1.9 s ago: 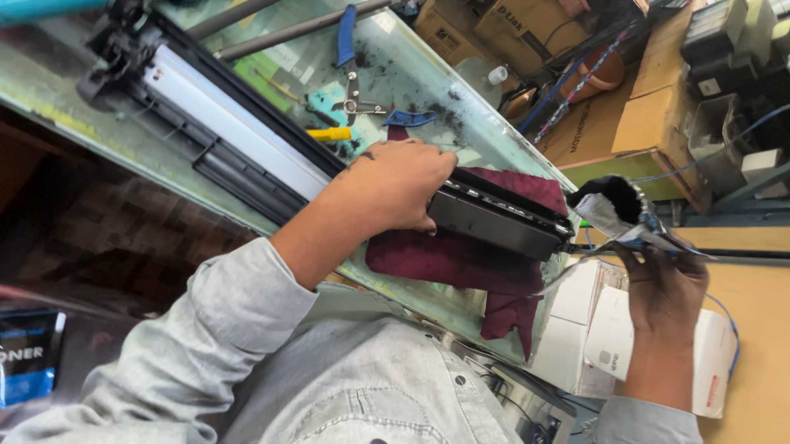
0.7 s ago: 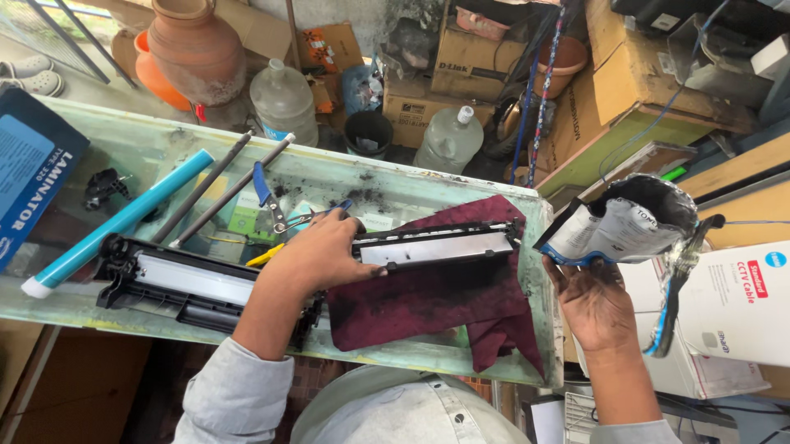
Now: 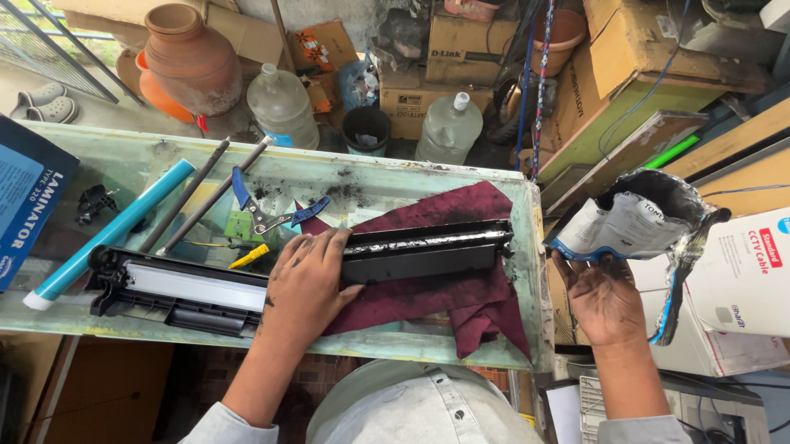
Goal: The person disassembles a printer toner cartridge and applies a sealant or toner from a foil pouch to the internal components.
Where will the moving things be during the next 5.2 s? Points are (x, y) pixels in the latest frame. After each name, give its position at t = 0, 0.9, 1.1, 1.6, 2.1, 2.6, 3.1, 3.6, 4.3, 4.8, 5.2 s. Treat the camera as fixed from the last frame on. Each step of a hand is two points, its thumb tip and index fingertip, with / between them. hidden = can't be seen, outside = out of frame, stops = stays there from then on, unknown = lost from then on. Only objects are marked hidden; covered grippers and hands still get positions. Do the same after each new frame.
black cartridge half with silver blade: (191, 294) (191, 294) (191, 294) (191, 294) (191, 294) (191, 294) (191, 294) (191, 294) (210, 304) stops
foil toner pouch: (632, 222) (615, 227) (615, 226) (610, 224) (612, 222) (608, 219) (606, 227) (601, 226) (602, 221) (599, 222) (605, 225)
left hand: (358, 287)/(342, 229) (359, 287)/(344, 229) (359, 291)/(341, 231) (367, 292)/(342, 232) (365, 292)/(344, 235) (370, 291)/(345, 240) (375, 287)/(344, 248) (377, 290)/(343, 246) (202, 312)/(214, 272) (212, 300)/(224, 271) (213, 297)/(229, 272)
right hand: (605, 262)/(605, 249) (596, 271)/(594, 243) (596, 268)/(594, 243) (594, 264)/(593, 242) (595, 265)/(594, 245) (602, 255)/(594, 241) (599, 266)/(596, 259) (597, 262)/(595, 254) (599, 257)/(594, 240) (592, 263)/(586, 243) (597, 266)/(592, 250)

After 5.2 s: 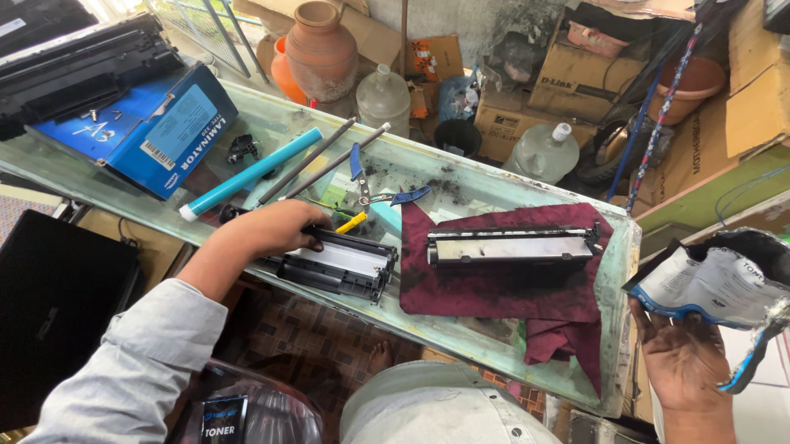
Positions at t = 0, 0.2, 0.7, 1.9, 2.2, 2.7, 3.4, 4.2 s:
black toner hopper section: (512, 248) (512, 248) (512, 248) (512, 248) (512, 248) (512, 248) (512, 248) (495, 251)
foil toner pouch: (713, 279) (715, 281) (716, 282) (627, 293) (635, 295) (653, 279) (657, 246) (717, 244)
left hand: (313, 247)/(329, 230) (315, 241)/(333, 227) (322, 238)/(331, 218) (593, 315)/(599, 278) (600, 319)/(608, 289) (622, 306)/(630, 293) (641, 284)/(633, 277) (447, 257)/(423, 222)
right hand: (694, 319)/(691, 302) (691, 320)/(689, 299) (690, 322)/(689, 300) (605, 325)/(607, 296) (595, 325)/(599, 297) (611, 324)/(618, 292) (648, 287)/(643, 277) (725, 291)/(722, 258)

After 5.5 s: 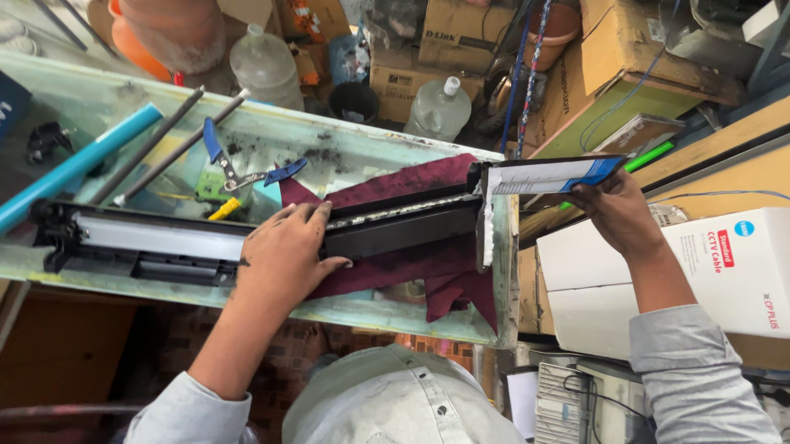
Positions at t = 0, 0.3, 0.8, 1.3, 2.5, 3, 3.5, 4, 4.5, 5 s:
foil toner pouch: (549, 175) (551, 173) (558, 167) (557, 164) (557, 159) (557, 157) (553, 158) (551, 158) (545, 159) (538, 159)
right hand: (581, 185)/(578, 164) (585, 178)/(584, 155) (579, 172)/(580, 145) (581, 165)/(576, 148) (579, 158)/(575, 142) (579, 159)/(575, 145) (574, 159)/(571, 147) (571, 160)/(569, 146) (562, 160)/(562, 148) (558, 162)/(556, 148)

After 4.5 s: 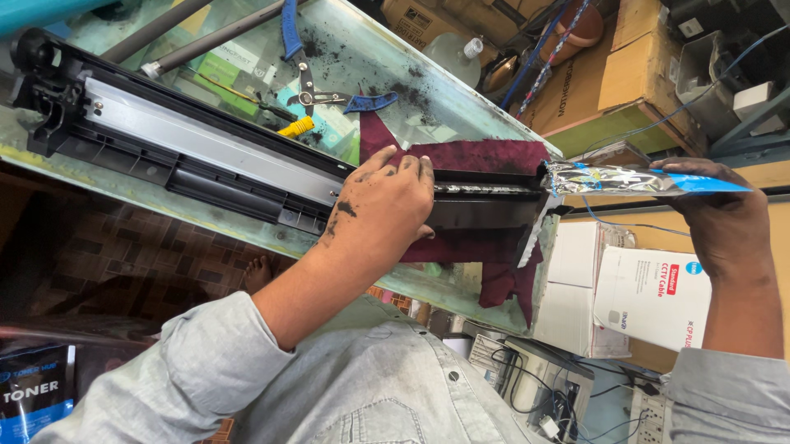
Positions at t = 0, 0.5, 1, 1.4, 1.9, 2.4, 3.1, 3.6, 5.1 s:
black toner hopper section: (473, 200) (469, 200) (464, 199) (463, 198) (462, 198) (459, 196) (456, 195) stops
foil toner pouch: (643, 181) (639, 179) (635, 180) (632, 182) (631, 185) (631, 185) (627, 186) (624, 185) (606, 181)
left hand: (424, 237)/(422, 161) (426, 237)/(423, 161) (425, 235)/(423, 159) (425, 237)/(423, 158) (425, 235)/(424, 157) (425, 234)/(424, 156) (425, 221)/(425, 154) (424, 230)/(424, 157) (428, 234)/(424, 167)
right hand: (663, 189)/(667, 177) (660, 189)/(665, 175) (657, 192)/(663, 174) (654, 193)/(661, 175) (651, 192)/(662, 179) (652, 190)/(662, 178) (649, 195)/(660, 180) (642, 195)/(655, 177) (630, 188)/(640, 163)

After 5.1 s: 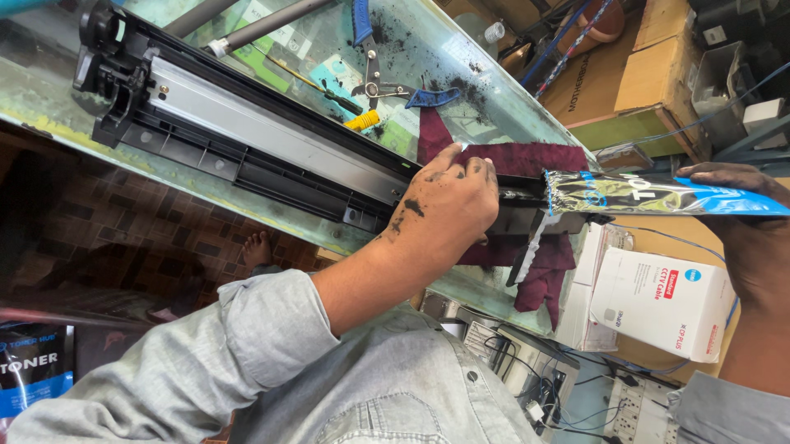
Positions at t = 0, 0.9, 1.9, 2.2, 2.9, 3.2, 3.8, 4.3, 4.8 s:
foil toner pouch: (662, 196) (658, 194) (655, 190) (654, 190) (649, 191) stops
left hand: (479, 239)/(484, 171) (477, 234)/(485, 167) (475, 205)/(482, 174) (476, 206)/(481, 178) (476, 197)/(484, 176) (476, 200)/(486, 174) (471, 190)/(498, 142) (475, 192)/(516, 119) (477, 193)/(517, 117)
right hand: (686, 205)/(702, 182) (690, 209)/(703, 180) (683, 203)/(695, 179) (684, 206)/(697, 174) (686, 205)/(703, 180) (679, 203)/(695, 181) (668, 216)/(686, 189) (665, 208)/(680, 179) (675, 208)/(690, 178)

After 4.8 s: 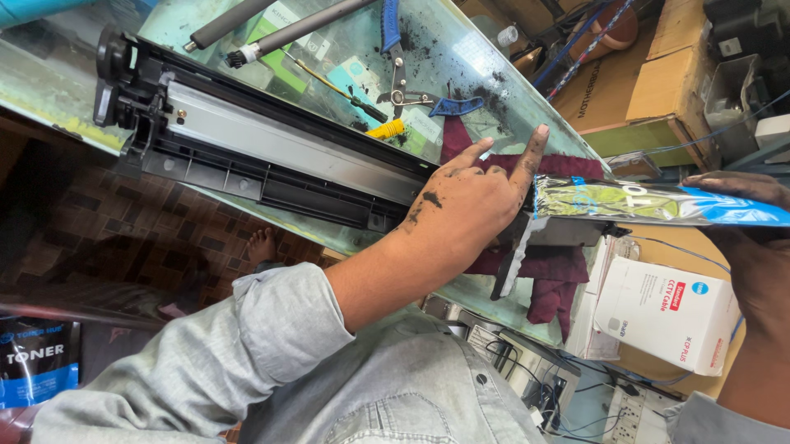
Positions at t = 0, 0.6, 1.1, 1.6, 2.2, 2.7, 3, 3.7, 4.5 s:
foil toner pouch: (663, 203) (665, 211) (657, 211) (656, 211) (667, 212) (668, 211) (667, 211) (674, 217) (678, 230)
right hand: (693, 220)/(710, 190) (697, 228)/(714, 197) (683, 227)/(707, 201) (690, 218)/(703, 203) (706, 222)/(718, 207) (701, 230)/(716, 209) (705, 233)/(718, 209) (705, 239)/(719, 219) (707, 251)/(728, 232)

